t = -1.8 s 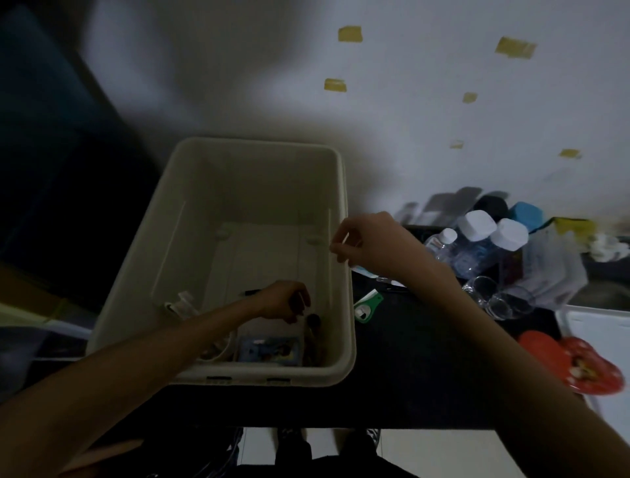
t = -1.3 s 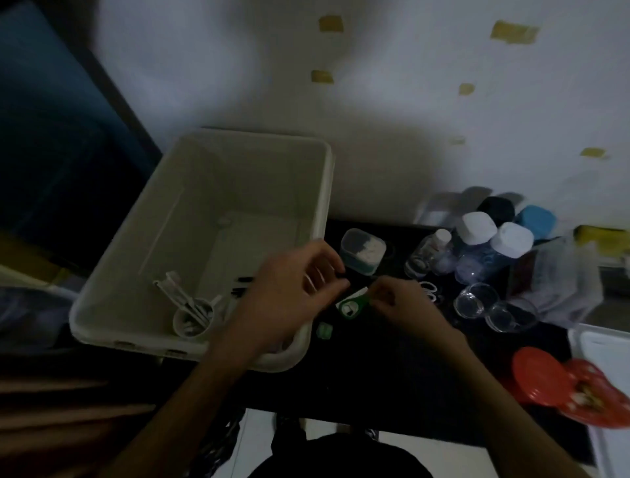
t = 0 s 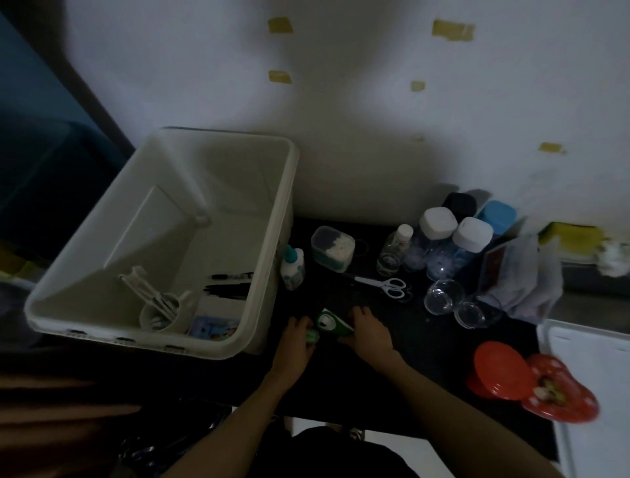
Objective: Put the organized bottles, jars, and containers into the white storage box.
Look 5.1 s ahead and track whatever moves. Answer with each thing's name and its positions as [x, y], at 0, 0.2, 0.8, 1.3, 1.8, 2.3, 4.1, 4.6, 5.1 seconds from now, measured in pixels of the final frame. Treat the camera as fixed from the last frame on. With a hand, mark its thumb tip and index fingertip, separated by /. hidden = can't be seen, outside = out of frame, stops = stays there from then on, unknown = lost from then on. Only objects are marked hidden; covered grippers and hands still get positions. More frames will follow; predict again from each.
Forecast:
clear drinking glass: [443, 297] [443, 297] [443, 297] [452, 293] [306, 200] [170, 254] [193, 319] stops
clear drinking glass: [475, 312] [475, 312] [475, 312] [484, 307] [364, 203] [191, 257] [226, 323] stops
left hand: [312, 347]/[312, 330] [325, 331]/[326, 314] [445, 325]/[466, 284] [456, 315]/[464, 279] [318, 233]/[326, 165] [166, 281]/[175, 225] [186, 291]/[197, 271] [344, 331]/[342, 319] [315, 355]/[314, 330]
right hand: [338, 342]/[350, 319] [371, 320]/[383, 305] [467, 325]/[478, 290] [471, 327]/[482, 283] [353, 235]/[349, 169] [179, 274]/[184, 228] [174, 274]/[194, 265] [344, 336]/[347, 329] [337, 342]/[344, 326]

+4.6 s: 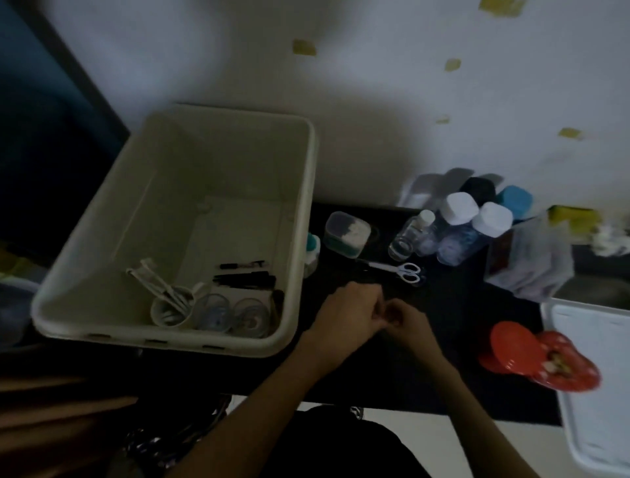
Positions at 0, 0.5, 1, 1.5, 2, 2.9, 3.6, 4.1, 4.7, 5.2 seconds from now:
green ring-headed opener: [352, 311] [353, 311] [362, 312] [362, 314] [364, 305] [177, 232] [204, 251] [223, 249] [230, 294] [230, 294]
small flat green and white pack: [361, 312] [361, 310] [368, 323] [364, 312] [379, 308] [221, 217] [234, 288] [240, 289] stops
left hand: [386, 322]/[382, 309] [337, 342]/[333, 318] [346, 332]/[340, 319] [342, 324]/[346, 326] [368, 306]/[359, 312] [181, 225]/[176, 223] [201, 243]/[196, 244] [219, 253]/[213, 251] [223, 268]/[220, 272] [224, 278]/[223, 274]
right hand: [373, 324]/[377, 317] [359, 329]/[364, 313] [373, 324]/[380, 319] [361, 324]/[377, 315] [375, 316]/[379, 311] [238, 219]/[231, 214] [230, 284]/[248, 277] [223, 260]/[235, 258] [244, 288]/[254, 282] [230, 272]/[239, 273]

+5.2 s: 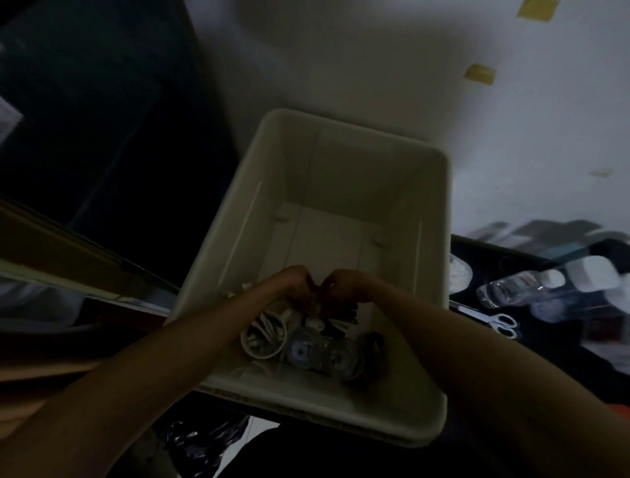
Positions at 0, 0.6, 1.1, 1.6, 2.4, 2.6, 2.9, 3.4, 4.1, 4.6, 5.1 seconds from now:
clear square bottle with white lid: [576, 279] [576, 279] [576, 279] [576, 279] [582, 283] [568, 283] [586, 305] outside [331, 207] [307, 222] [297, 229]
clear square bottle with white lid: [586, 302] [586, 302] [586, 302] [586, 302] [589, 295] [584, 295] [600, 319] outside [431, 213] [334, 228] [322, 236]
left hand: [314, 307]/[307, 298] [306, 306]/[299, 298] [463, 310]/[462, 304] [562, 371]/[558, 368] [615, 306]/[606, 255] [599, 295]/[588, 265] [619, 321]/[616, 287] outside [347, 117]/[375, 155] unknown
right hand: [320, 301]/[324, 299] [328, 293]/[336, 293] [494, 321]/[490, 312] [584, 386]/[587, 380] outside [625, 326]/outside outside outside [507, 121]/[429, 158] [341, 197]/[333, 211] [325, 205]/[332, 232]

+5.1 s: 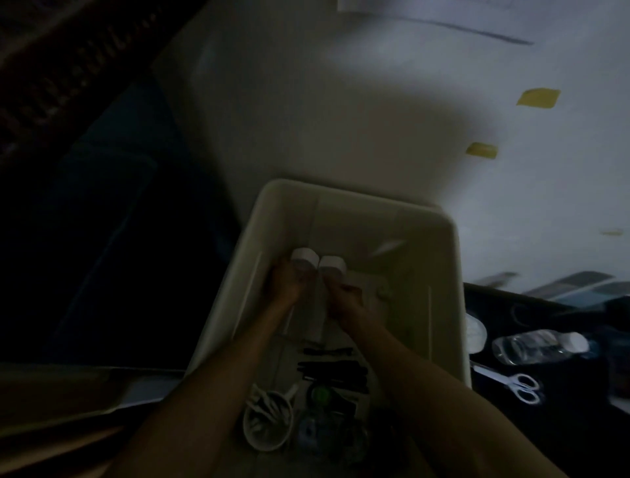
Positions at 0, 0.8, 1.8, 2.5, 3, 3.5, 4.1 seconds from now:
left hand: [308, 276]/[294, 271] [333, 299]/[312, 259] [307, 292]/[290, 266] [334, 281]/[314, 266] [593, 342]/[592, 321] outside outside
right hand: [328, 268]/[335, 288] [329, 333]/[334, 336] [320, 306]/[332, 292] [353, 320]/[353, 319] outside/[623, 370] outside outside

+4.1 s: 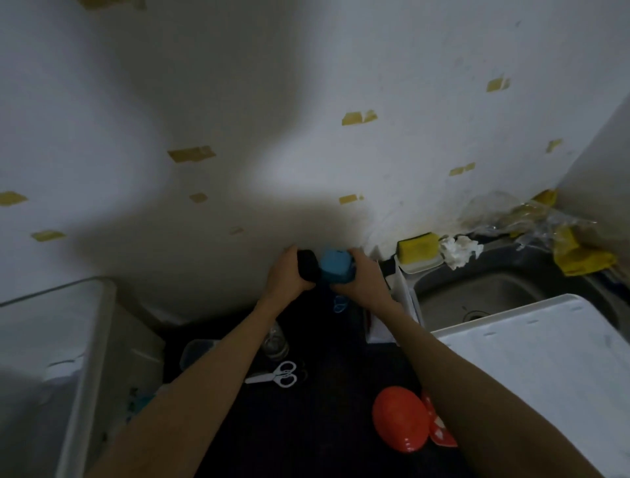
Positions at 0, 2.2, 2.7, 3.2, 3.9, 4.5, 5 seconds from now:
dark bottle with black lid: [308, 273] [103, 382] [102, 390] [110, 393] [102, 409] stops
blue bottle with blue lid: [338, 276] [150, 370] [140, 377] [129, 385] [126, 392] stops
left hand: [318, 287]/[302, 261] [80, 370]/[84, 362] [83, 377]/[88, 356] [108, 411]/[105, 365] [37, 388]/[34, 362] [237, 446]/[245, 403] [403, 472]/[405, 388]
right hand: [329, 288]/[343, 259] [117, 362]/[135, 342] unknown

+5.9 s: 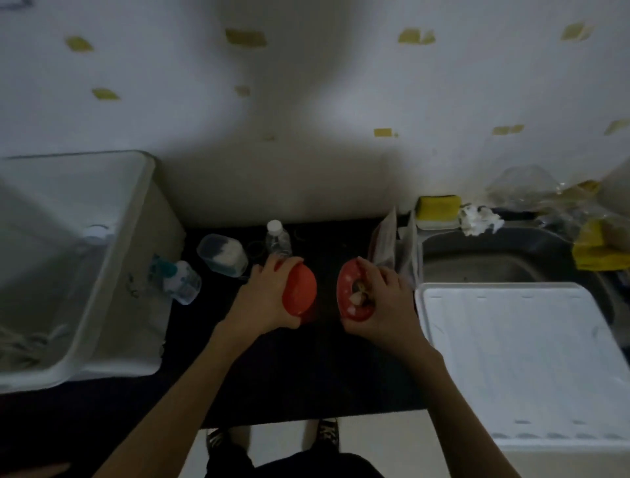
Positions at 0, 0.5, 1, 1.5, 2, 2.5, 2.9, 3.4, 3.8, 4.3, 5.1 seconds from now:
round red container: [296, 289] [66, 259] outside outside [46, 207] [60, 211] [52, 220] stops
red heart-shaped tin: [357, 290] [185, 245] [65, 238] [89, 237] [107, 236] [94, 238] [84, 240] stops
white scissors: [275, 281] [275, 281] [275, 281] [275, 281] [275, 281] [275, 281] [275, 281] [275, 281] [268, 289] [265, 298] [269, 304]
black-handled scissors: hidden hidden hidden hidden hidden hidden hidden hidden hidden [282, 288] [284, 309]
left hand: [303, 325]/[302, 260] [55, 304]/[41, 212] outside outside [34, 233]/[20, 181] [55, 232]/[34, 189] [56, 219]/[55, 203] [237, 308]/[233, 306] [258, 346]/[255, 348] [256, 328]/[249, 328] [272, 319]/[258, 313]
right hand: [344, 324]/[362, 259] [129, 295]/[152, 208] [2, 273]/[21, 212] [33, 248]/[62, 222] [78, 235]/[89, 213] [68, 224]/[79, 209] [101, 215]/[106, 208] [269, 297]/[271, 277] [280, 307]/[276, 282] [273, 332]/[282, 304] [286, 336]/[294, 305]

